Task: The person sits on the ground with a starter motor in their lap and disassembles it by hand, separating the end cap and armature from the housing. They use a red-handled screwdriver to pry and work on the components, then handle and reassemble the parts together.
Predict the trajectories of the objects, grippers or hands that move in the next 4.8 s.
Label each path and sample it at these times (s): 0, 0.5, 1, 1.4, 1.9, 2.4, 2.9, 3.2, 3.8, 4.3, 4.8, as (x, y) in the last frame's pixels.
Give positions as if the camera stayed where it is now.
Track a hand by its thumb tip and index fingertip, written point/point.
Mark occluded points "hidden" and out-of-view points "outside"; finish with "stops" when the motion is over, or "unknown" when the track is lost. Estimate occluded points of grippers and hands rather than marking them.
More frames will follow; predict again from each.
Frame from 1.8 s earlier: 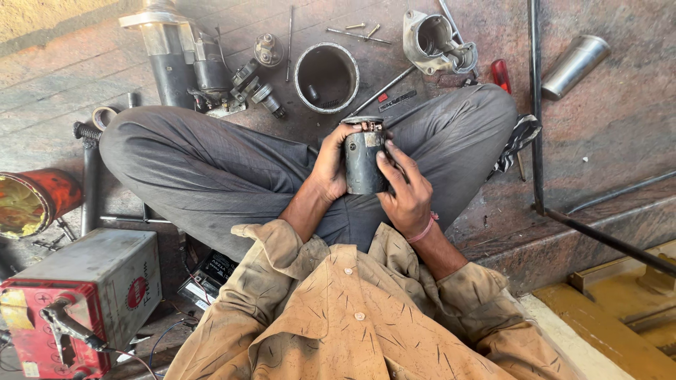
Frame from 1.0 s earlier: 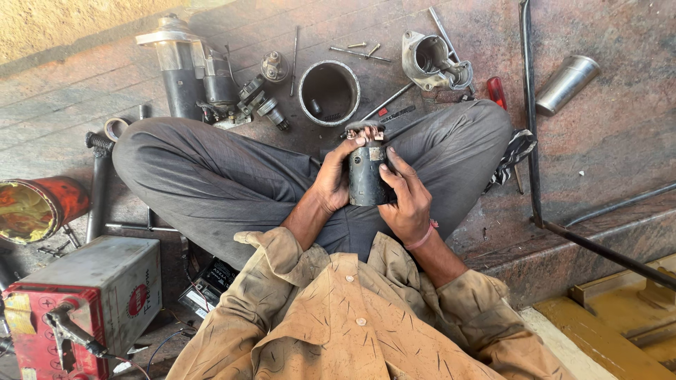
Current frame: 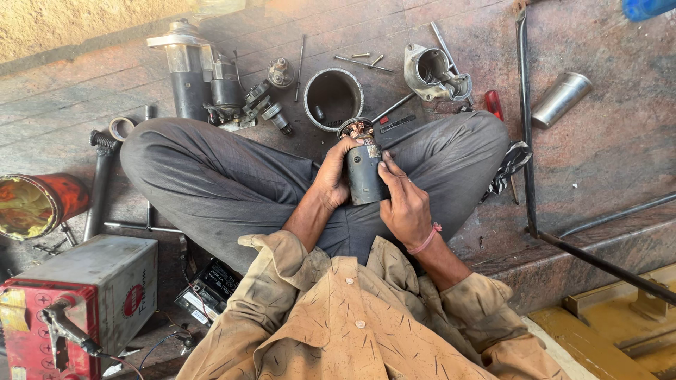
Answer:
armature with round end cap: (357, 131) (363, 149) (370, 156) (377, 160) (381, 158) (375, 161) (371, 159) (373, 162) (376, 162) (332, 155) (223, 45)
black cylindrical motor housing: (367, 175) (412, 187) (565, 177) (533, 179) (523, 199) (497, 219) stops
left hand: (359, 140)/(371, 142) (365, 150)/(377, 135) (386, 195)/(397, 150) (394, 192)/(379, 121) (396, 185)/(389, 132) (382, 193)/(384, 127) (379, 190)/(379, 129) (382, 192)/(384, 133) (383, 199)/(388, 136) (307, 159)/(343, 125) (179, 37)/(225, 8)
right hand: (392, 193)/(383, 162) (443, 180)/(441, 163) (585, 175)/(592, 166) (549, 179)/(554, 173) (540, 200)/(547, 194) (507, 220)/(514, 213) (487, 160)/(497, 146) (491, 159)/(501, 167) (506, 152)/(511, 163) (504, 162)/(506, 162) (498, 178)/(512, 158)

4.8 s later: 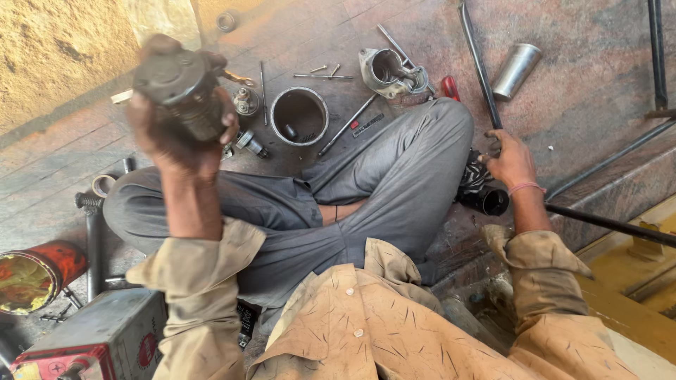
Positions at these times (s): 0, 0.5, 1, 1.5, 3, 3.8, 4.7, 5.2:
armature with round end cap: (182, 91) (251, 102) (294, 125) (303, 118) (318, 128) (324, 143) (323, 154) (323, 147)
flat dark blade with red mark: (367, 125) (367, 125) (367, 125) (358, 124) (382, 116) (361, 124) (359, 131) (392, 145)
left hand: (138, 94)/(178, 57) (239, 97)/(249, 65) (292, 146)/(307, 97) (302, 137)/(315, 88) (324, 150)/(331, 106) (335, 169)/(345, 122) (315, 163)/(346, 137) (317, 159)/(342, 127)
right hand: (479, 156)/(488, 134) (471, 156)/(477, 158) (427, 123)/(426, 111) (374, 125)/(374, 123) (387, 123)/(393, 105) (361, 129)/(370, 115) (355, 141)/(357, 129) (387, 155)/(394, 146)

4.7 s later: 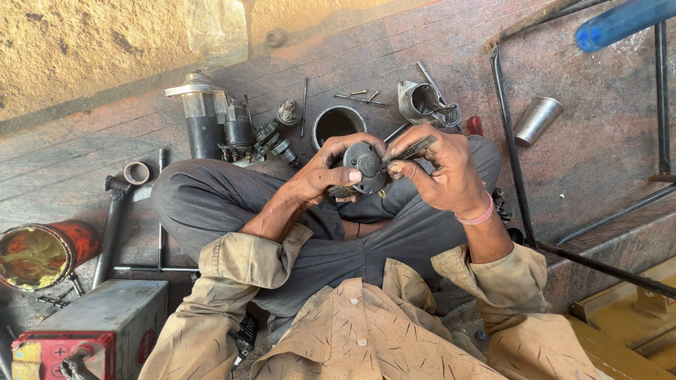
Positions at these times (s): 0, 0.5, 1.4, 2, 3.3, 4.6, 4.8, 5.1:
armature with round end cap: (360, 169) (362, 163) (334, 130) (342, 137) (319, 287) (314, 296) stops
red-handled screwdriver: (474, 127) (474, 127) (473, 126) (555, 102) (490, 124) (306, 118) (301, 90) (299, 122)
flat dark blade with red mark: (409, 151) (422, 171) (387, 152) stops
left hand: (355, 177)/(382, 157) (358, 172)/(380, 147) (326, 117)/(343, 100) (339, 125)/(352, 110) (343, 305)/(325, 275) (243, 6)/(271, 29) (279, 32)/(290, 48) (256, 22)/(271, 34)
right hand: (395, 161)/(399, 150) (413, 180)/(420, 173) (468, 122)/(484, 114) (559, 93)/(577, 80) (524, 149)/(506, 137) (325, 128)/(309, 141) (329, 110)/(323, 133) (306, 109)/(296, 133)

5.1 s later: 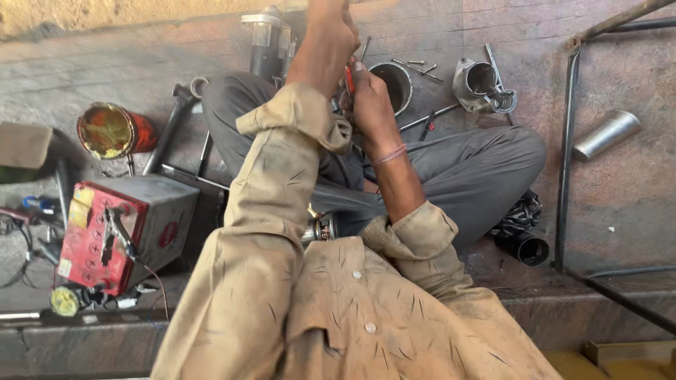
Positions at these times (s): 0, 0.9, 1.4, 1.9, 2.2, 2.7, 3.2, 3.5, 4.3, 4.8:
red-handled screwdriver: (349, 74) (331, 96) (348, 92) (311, 73) (342, 63) (405, 44) (421, 127) (411, 74) (408, 46) (354, 23)
metal-handled hammer: (167, 131) (167, 131) (167, 131) (167, 131) (167, 131) (167, 131) (169, 154) (137, 91) (404, 89) (408, 101)
left hand: outside (310, 6)/(325, 29) (311, 5)/(327, 26) outside/(305, 3) outside (394, 38)/(408, 39) (185, 113)/(176, 105) (146, 90)/(110, 65) outside outside
right hand: (359, 62)/(344, 85) (338, 80)/(328, 106) (361, 86)/(337, 96) (423, 117)/(423, 119) (442, 123)/(447, 118) (381, 113)/(382, 108) (404, 124)/(406, 128) (389, 122)/(392, 126) (396, 85)/(392, 96) (395, 101)/(423, 83)

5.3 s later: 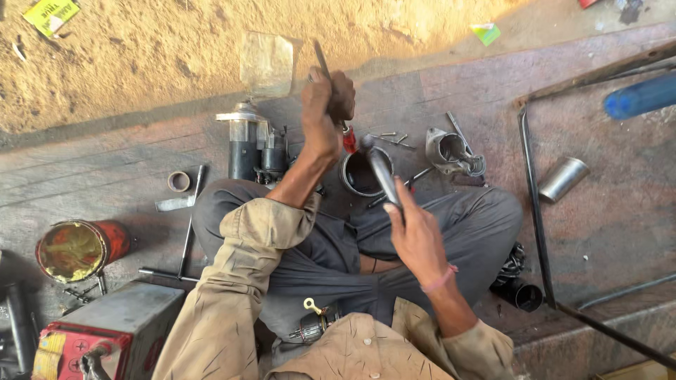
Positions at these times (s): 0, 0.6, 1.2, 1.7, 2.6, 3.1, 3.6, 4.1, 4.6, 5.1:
red-handled screwdriver: (337, 102) (342, 103) (341, 117) (347, 125) (397, 145) (398, 159) (395, 176) (397, 214) (404, 215) (400, 231)
metal-handled hammer: (384, 182) (433, 166) (415, 125) (416, 135) (407, 150) stops
left hand: (316, 67)/(329, 102) (310, 59)/(323, 94) (284, 42)/(304, 81) (311, 54)/(326, 80) (392, 151)/(388, 146) (401, 168)/(390, 161) (406, 189)/(391, 179) (396, 223)/(388, 215) (402, 220)/(397, 209) (404, 251)/(397, 230)
right hand: (389, 202)/(402, 170) (422, 197)/(441, 161) (416, 141)/(428, 120) (404, 148)/(408, 134) (457, 174)/(473, 154) (459, 188)/(474, 163) (448, 208)/(455, 179) (443, 241)/(447, 228) (450, 248)/(442, 243) (439, 260)/(443, 246)

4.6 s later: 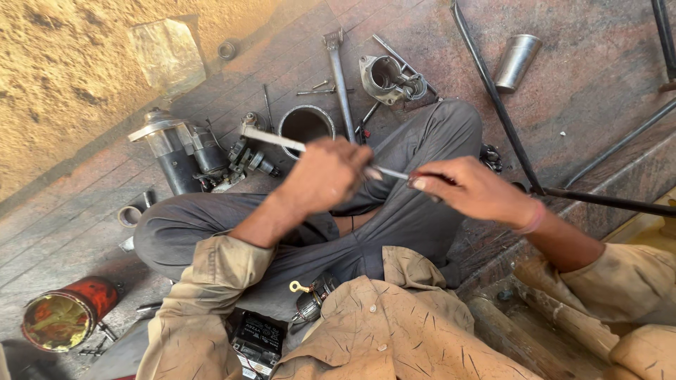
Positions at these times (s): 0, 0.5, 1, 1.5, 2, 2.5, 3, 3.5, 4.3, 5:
armature with round end cap: (314, 300) (314, 300) (314, 300) (314, 300) (327, 296) (328, 294) (303, 218) (273, 150) (278, 162) (274, 166)
red-handled screwdriver: (364, 166) (366, 183) (393, 153) (379, 154) (343, 185) (345, 175) (378, 128) (391, 166) (399, 180) (406, 163)
left hand: (364, 171)/(355, 162) (376, 201)/(362, 183) (326, 166)/(326, 129) (300, 332)/(263, 314) (354, 303)/(332, 267) (358, 301)/(319, 265) (293, 215)/(306, 171) (296, 175)/(285, 115) (298, 186)/(294, 129) (292, 192)/(291, 137)
right hand: (419, 182)/(412, 179) (410, 198)/(411, 182) (434, 175)/(430, 166) (408, 172)/(398, 182) (382, 218)/(385, 225) (383, 208)/(381, 216) (417, 174)/(411, 177) (438, 206)/(432, 173) (452, 204)/(443, 191) (455, 179)/(444, 157)

